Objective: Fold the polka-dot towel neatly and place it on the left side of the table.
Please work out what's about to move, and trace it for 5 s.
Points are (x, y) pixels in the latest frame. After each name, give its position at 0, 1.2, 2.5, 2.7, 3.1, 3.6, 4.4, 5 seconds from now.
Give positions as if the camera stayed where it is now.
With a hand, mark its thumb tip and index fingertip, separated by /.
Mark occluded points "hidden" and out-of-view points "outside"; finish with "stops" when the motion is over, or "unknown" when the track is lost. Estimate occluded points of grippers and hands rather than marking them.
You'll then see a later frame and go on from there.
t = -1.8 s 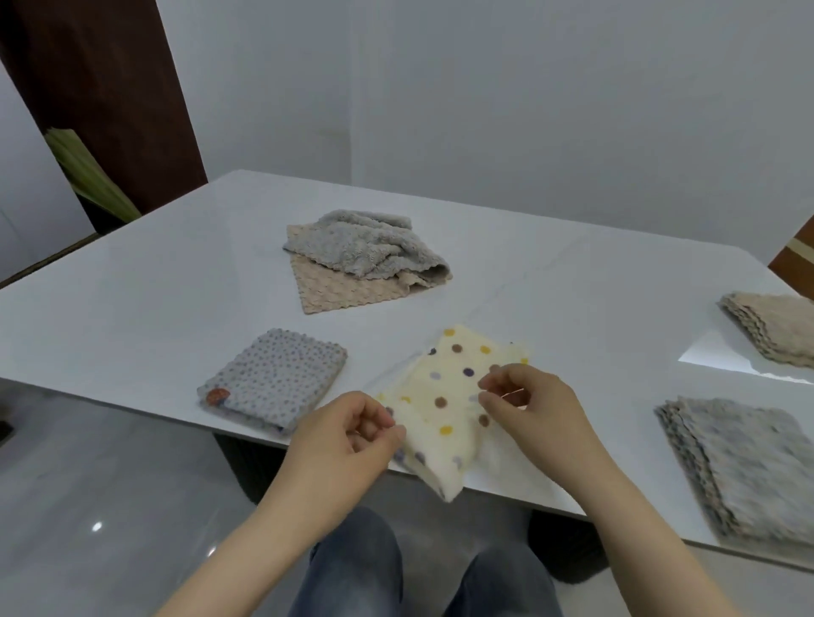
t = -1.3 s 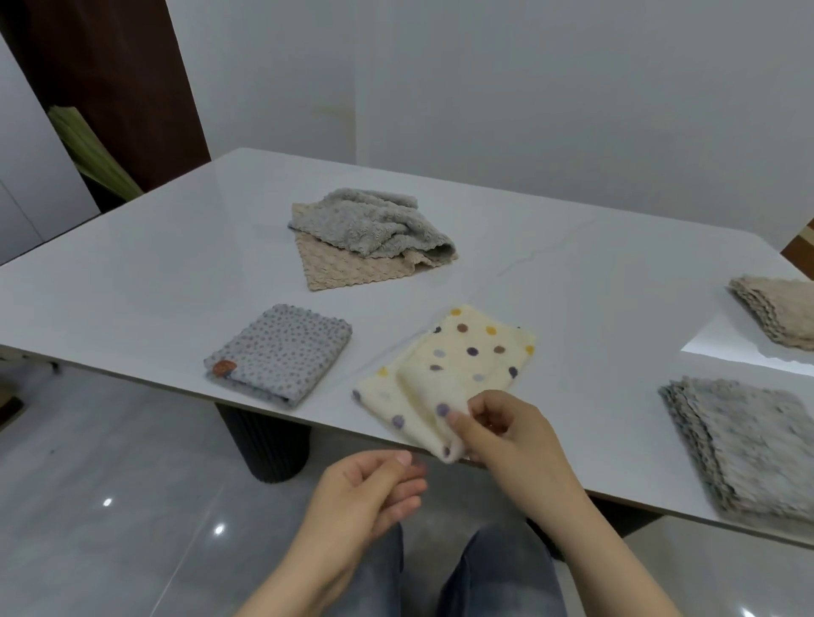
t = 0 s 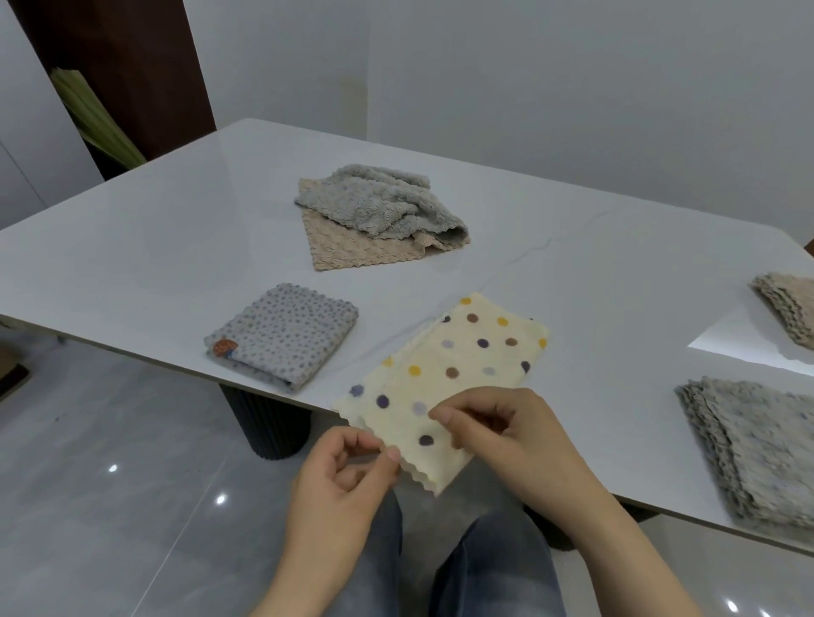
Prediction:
cream polka-dot towel: (445, 379) (445, 385) (428, 385) (425, 379) (422, 307) (441, 306) (410, 356) (407, 370)
left hand: (391, 452)/(378, 450) (366, 404)/(363, 397) (328, 384)/(334, 395) (318, 373)/(324, 389) (266, 294)/(274, 304) (291, 279)/(290, 283) (386, 292)/(391, 309) (387, 300)/(391, 309)
right hand: (436, 412)/(430, 428) (368, 378)/(376, 383) (462, 322)/(481, 304) (459, 320)/(494, 314) (516, 230)/(545, 269) (558, 227)/(578, 281) (448, 297)/(424, 270) (401, 316)/(415, 309)

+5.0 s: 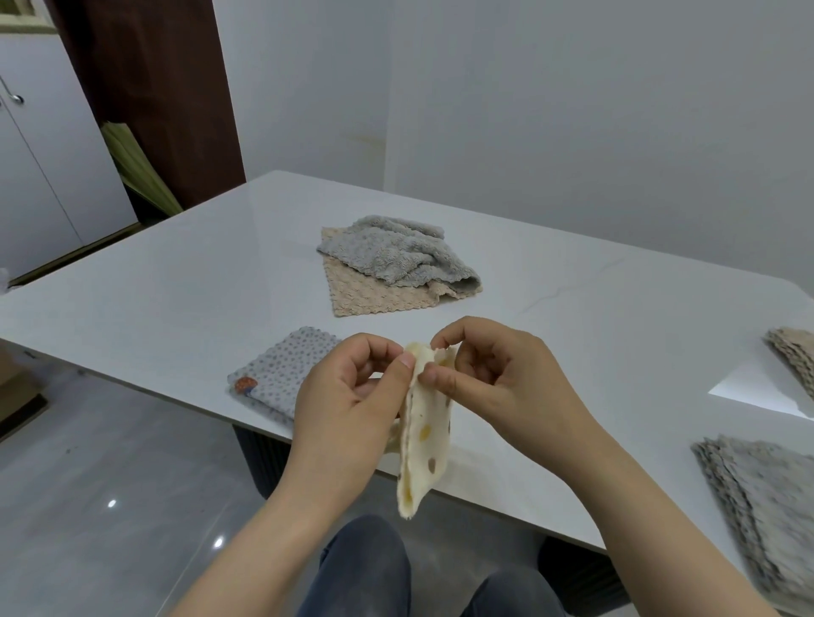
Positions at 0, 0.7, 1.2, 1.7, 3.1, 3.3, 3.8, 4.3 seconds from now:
cream polka-dot towel: (426, 424) (423, 429) (415, 427) (411, 422) (381, 391) (366, 390) (289, 425) (207, 310)
left hand: (408, 355)/(411, 363) (396, 352)/(398, 362) (395, 352)/(402, 357) (388, 345)/(395, 357) (310, 343)/(320, 339) (303, 352)/(330, 398) (180, 389)/(193, 446) (134, 269)/(138, 272)
right hand: (421, 372)/(434, 365) (423, 366)/(440, 376) (418, 362)/(429, 361) (415, 358)/(425, 363) (408, 332)/(405, 339) (388, 326)/(382, 324) (321, 349)/(325, 382) (243, 275)/(250, 297)

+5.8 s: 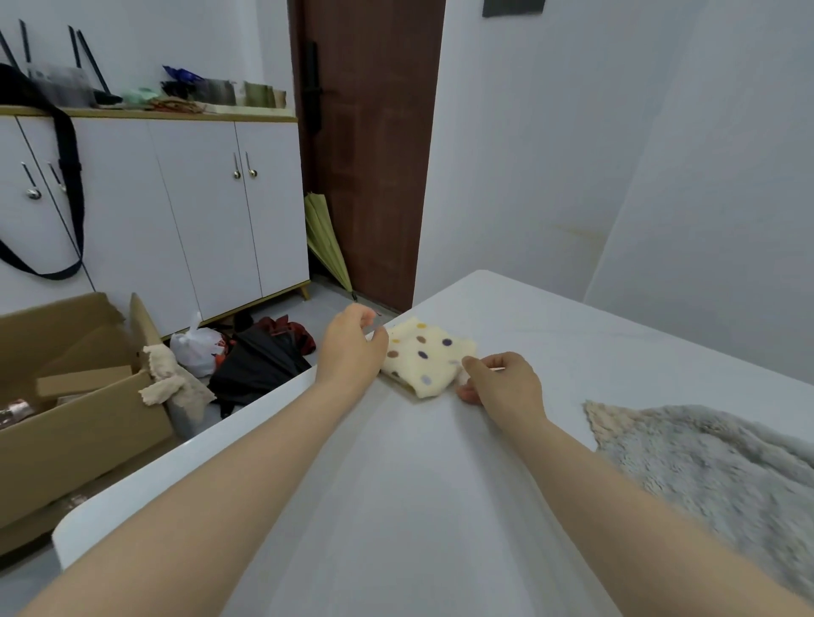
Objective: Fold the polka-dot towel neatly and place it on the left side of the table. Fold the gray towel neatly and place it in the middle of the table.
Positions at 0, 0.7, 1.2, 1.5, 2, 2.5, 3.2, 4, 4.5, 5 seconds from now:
gray textured towel: (719, 477) (719, 477) (719, 477) (719, 477) (729, 495) (727, 487) outside outside outside outside
left hand: (379, 326)/(374, 314) outside unknown
right hand: (473, 355)/(478, 369) outside outside outside outside outside outside unknown

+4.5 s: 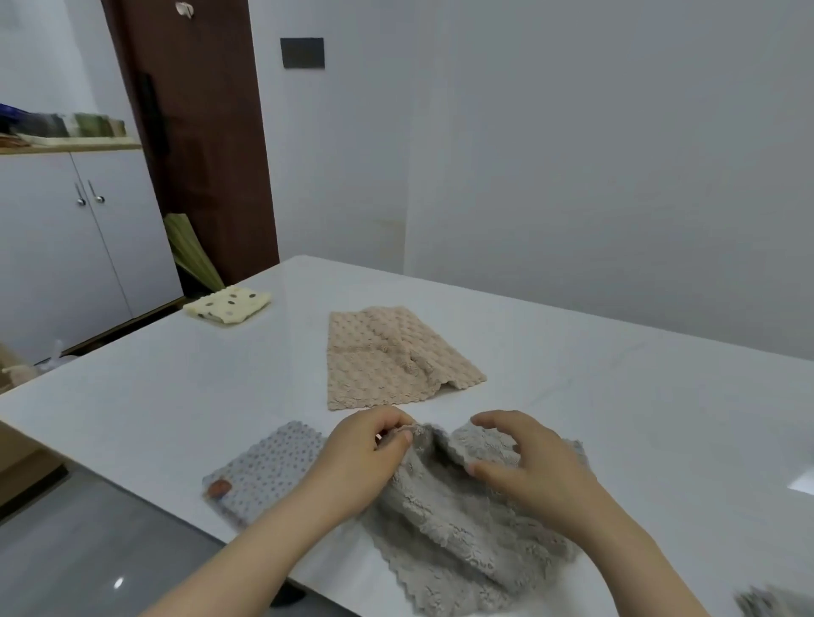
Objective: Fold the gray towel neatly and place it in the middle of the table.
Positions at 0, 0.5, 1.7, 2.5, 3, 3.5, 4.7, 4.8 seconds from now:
gray textured towel: (471, 519) (472, 526) (486, 469) (473, 475) (475, 481) (474, 493) (482, 525) (483, 526)
left hand: (410, 427)/(421, 441) (426, 456)/(422, 435) (373, 375)/(375, 398) (349, 399)/(351, 407) (395, 426)/(396, 422) (405, 416)/(410, 416) (442, 453)/(446, 448) (445, 455)/(448, 451)
right hand: (467, 457)/(467, 409) (479, 424)/(472, 438) (548, 374)/(530, 386) (554, 406)/(529, 405) (518, 418)/(519, 423) (486, 416)/(504, 428) (448, 439)/(455, 447) (449, 440)/(457, 445)

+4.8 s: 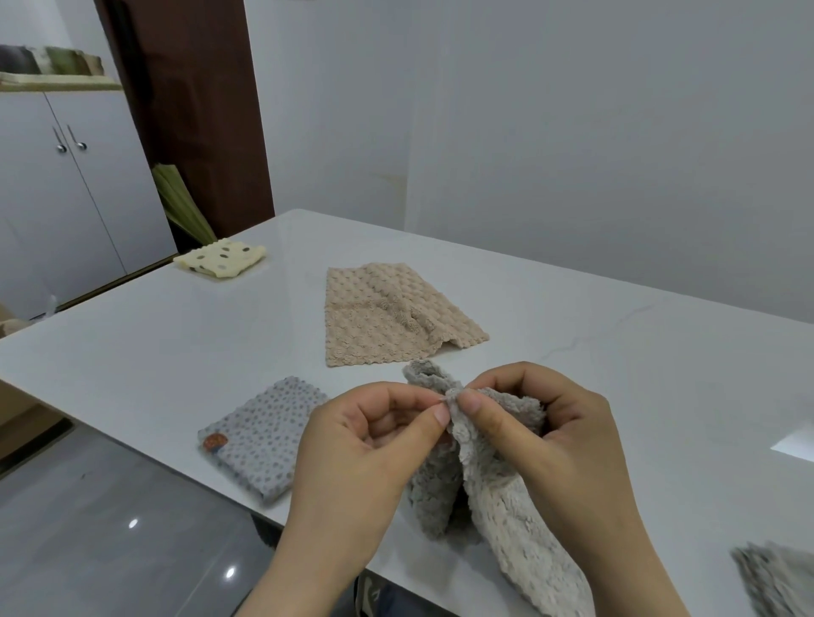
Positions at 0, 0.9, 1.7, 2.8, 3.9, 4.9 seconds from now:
gray textured towel: (490, 483) (483, 487) (474, 465) (438, 348) (461, 436) (480, 423)
left hand: (451, 412)/(455, 407) (439, 407)/(448, 409) (391, 330)/(396, 338) (329, 181)/(346, 186) (468, 289)/(475, 300) (452, 384)/(444, 404)
right hand: (457, 395)/(465, 401) (443, 402)/(454, 411) (469, 389)/(496, 389) (549, 246)/(553, 139) (486, 317)/(485, 307) (531, 257)/(529, 263)

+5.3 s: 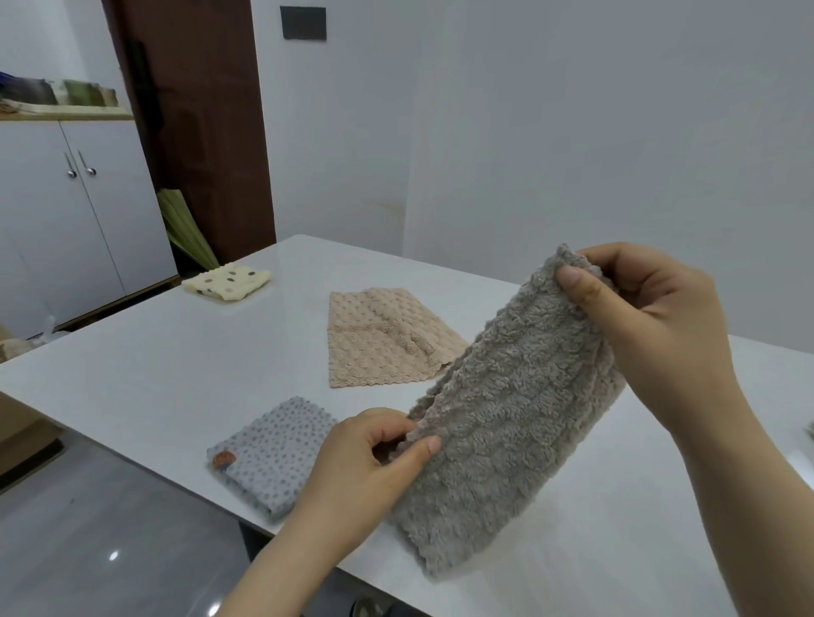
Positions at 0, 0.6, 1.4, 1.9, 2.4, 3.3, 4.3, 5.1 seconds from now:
gray textured towel: (502, 413) (499, 406) (454, 477) (454, 477) (469, 453) (462, 482) (446, 503) (451, 502)
left hand: (444, 435)/(406, 467) (400, 408)/(368, 451) (351, 401)/(338, 387) (357, 419)/(339, 439) (378, 380)/(365, 401) (448, 414)/(451, 415) (425, 429)/(439, 419) (421, 421)/(441, 415)
right hand: (560, 268)/(559, 277) (608, 278)/(603, 292) (573, 406)/(570, 426) (571, 406)/(566, 420) (591, 387)/(590, 400) (476, 421)/(480, 405) (447, 431)/(465, 433) (445, 430)/(458, 414)

